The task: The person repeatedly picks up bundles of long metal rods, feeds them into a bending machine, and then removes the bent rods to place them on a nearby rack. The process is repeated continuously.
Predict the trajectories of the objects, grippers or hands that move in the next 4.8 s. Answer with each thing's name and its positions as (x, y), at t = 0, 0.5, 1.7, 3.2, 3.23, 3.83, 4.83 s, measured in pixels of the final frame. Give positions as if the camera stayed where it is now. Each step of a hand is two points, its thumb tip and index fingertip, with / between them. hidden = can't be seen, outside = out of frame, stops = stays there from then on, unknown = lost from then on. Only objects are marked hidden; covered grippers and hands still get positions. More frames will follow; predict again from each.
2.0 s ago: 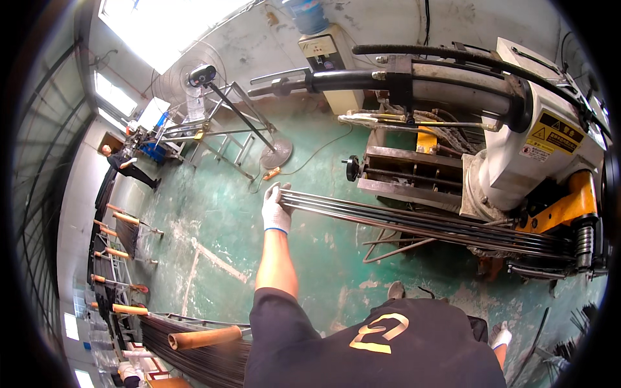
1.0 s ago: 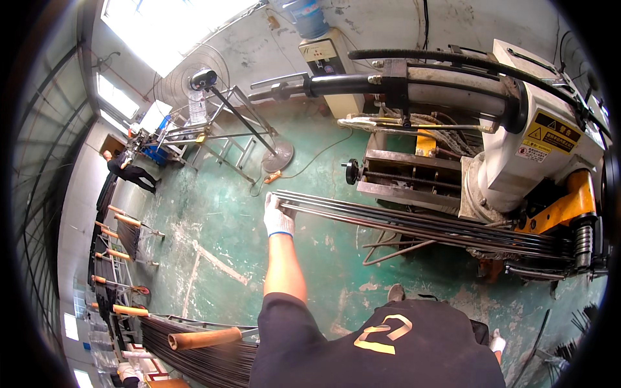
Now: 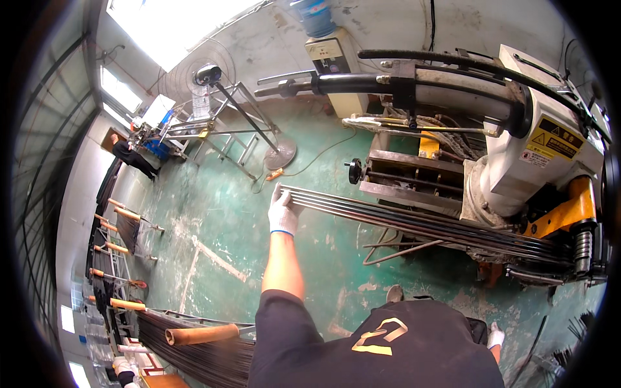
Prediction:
bundle of long dark metal rods: (437, 227) (464, 239) (480, 263) (580, 258) (581, 260) (591, 272) (587, 274)
left hand: (287, 193)/(281, 183) (278, 190)/(283, 184) (432, 255)/(438, 256) (496, 177)/(492, 167) (500, 169)/(492, 160) unknown
right hand: (494, 322)/(489, 325) (494, 323)/(488, 328) (530, 298)/(526, 305) (598, 250)/(594, 247) (598, 250)/(594, 247) (595, 243)/(593, 240) (588, 242)/(591, 234)

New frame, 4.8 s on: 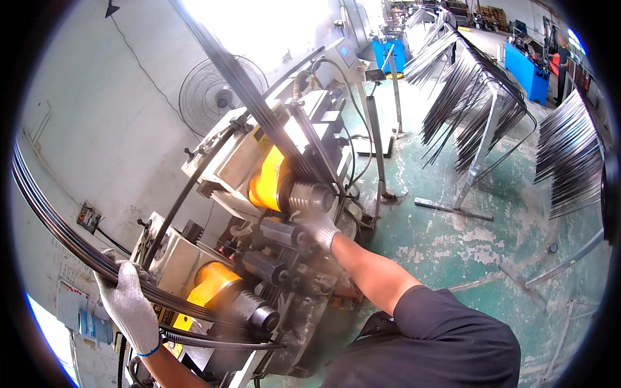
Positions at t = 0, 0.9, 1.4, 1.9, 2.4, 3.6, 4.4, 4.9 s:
bundle of long dark metal rods: (299, 276) (294, 278) (292, 285) (291, 274) (293, 272) (598, 266) hidden hidden
left hand: (125, 268)/(114, 252) (122, 270)/(111, 257) (108, 278)/(100, 262) (109, 290)/(101, 277) (110, 287)/(102, 276) (476, 353)/(477, 344) (515, 368)/(508, 366) unknown
right hand: (300, 224)/(294, 217) (297, 220)/(298, 213) (305, 229)/(301, 227) stops

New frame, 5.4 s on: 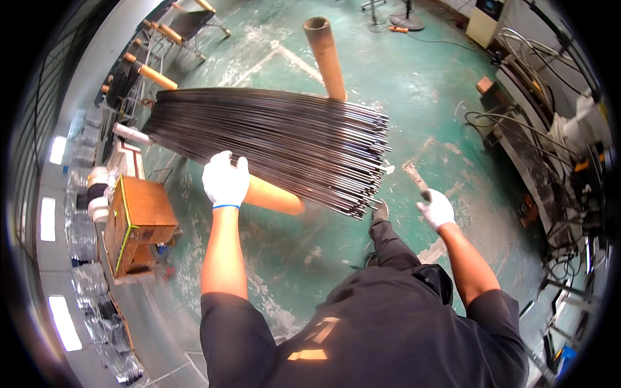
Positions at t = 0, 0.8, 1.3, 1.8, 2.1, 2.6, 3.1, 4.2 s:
bundle of long dark metal rods: hidden hidden (262, 162) (271, 149) (338, 179) (448, 237) (555, 200) (599, 188)
left hand: (240, 159)/(228, 154) (231, 166)/(225, 159) (232, 167)/(226, 161) (245, 161)/(240, 153) (312, 185)/(321, 188) (341, 166)/(350, 170) (545, 143)/(545, 147) (574, 96)/(575, 103)
right hand: (419, 204)/(424, 194) (334, 207)/(336, 194) (336, 196)/(341, 190) (358, 172)/(375, 173) (483, 233)/(492, 229) (533, 284)/(535, 288) (562, 238)/(563, 232) (604, 229)/(604, 232)

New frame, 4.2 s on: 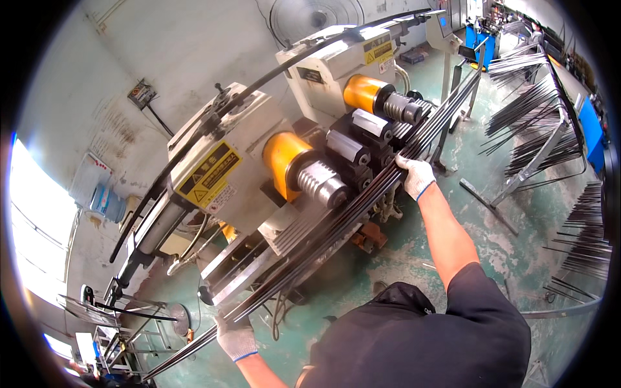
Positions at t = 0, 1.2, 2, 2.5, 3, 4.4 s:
bundle of long dark metal rods: (340, 231) (348, 197) (301, 234) (254, 287) (241, 296) (322, 261)
left hand: (214, 316)/(224, 310) (219, 291)/(224, 285) (243, 279)/(256, 268) (174, 354)/(179, 342) (169, 349)/(166, 345) (279, 303)/(288, 299)
right hand: (397, 160)/(399, 152) (391, 136)/(383, 146) (421, 166)/(416, 163) (426, 259)/(424, 265) (407, 268)/(407, 274) (400, 227)/(404, 233)

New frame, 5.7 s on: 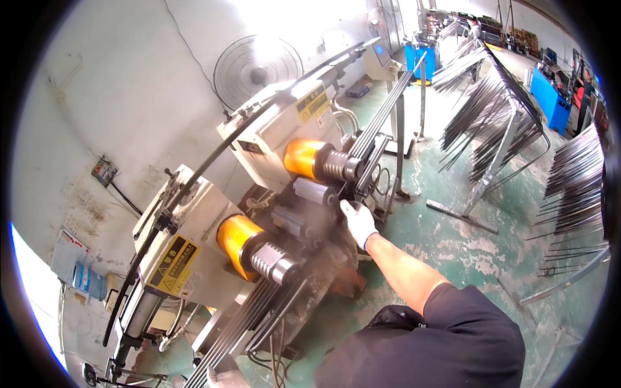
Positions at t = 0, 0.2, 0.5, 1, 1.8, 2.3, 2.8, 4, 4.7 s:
bundle of long dark metal rods: (309, 250) (311, 241) (310, 240) (316, 238) (326, 232) (327, 231) (322, 232) (320, 235) (357, 242)
left hand: (213, 365)/(215, 359) (195, 367)/(194, 359) (134, 349)/(137, 340) (106, 249)/(110, 248) (159, 191)/(153, 181) (158, 191)/(153, 186) (163, 187)/(156, 177) (148, 211)/(141, 205) (138, 282)/(135, 263)
right hand: (343, 205)/(343, 205) (341, 195)/(340, 197) (320, 192)/(321, 191) (316, 196)/(315, 187) (321, 188)/(325, 179) (322, 188)/(326, 178) (321, 196)/(325, 180) (327, 200)/(323, 200) (355, 207)/(352, 207)

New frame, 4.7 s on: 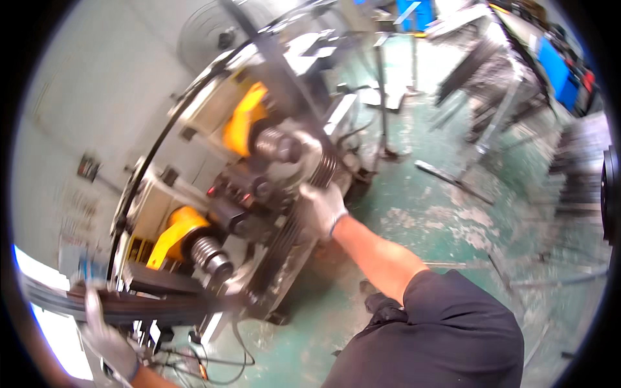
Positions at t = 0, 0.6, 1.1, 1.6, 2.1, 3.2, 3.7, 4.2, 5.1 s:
bundle of long dark metal rods: (286, 238) (553, 323) hidden hidden hidden hidden hidden hidden hidden
left hand: (91, 294)/(89, 277) (394, 340)/(396, 333) (488, 324)/(487, 312) (499, 354)/(495, 347) outside unknown
right hand: (306, 185)/(304, 184) (581, 291)/(577, 292) unknown

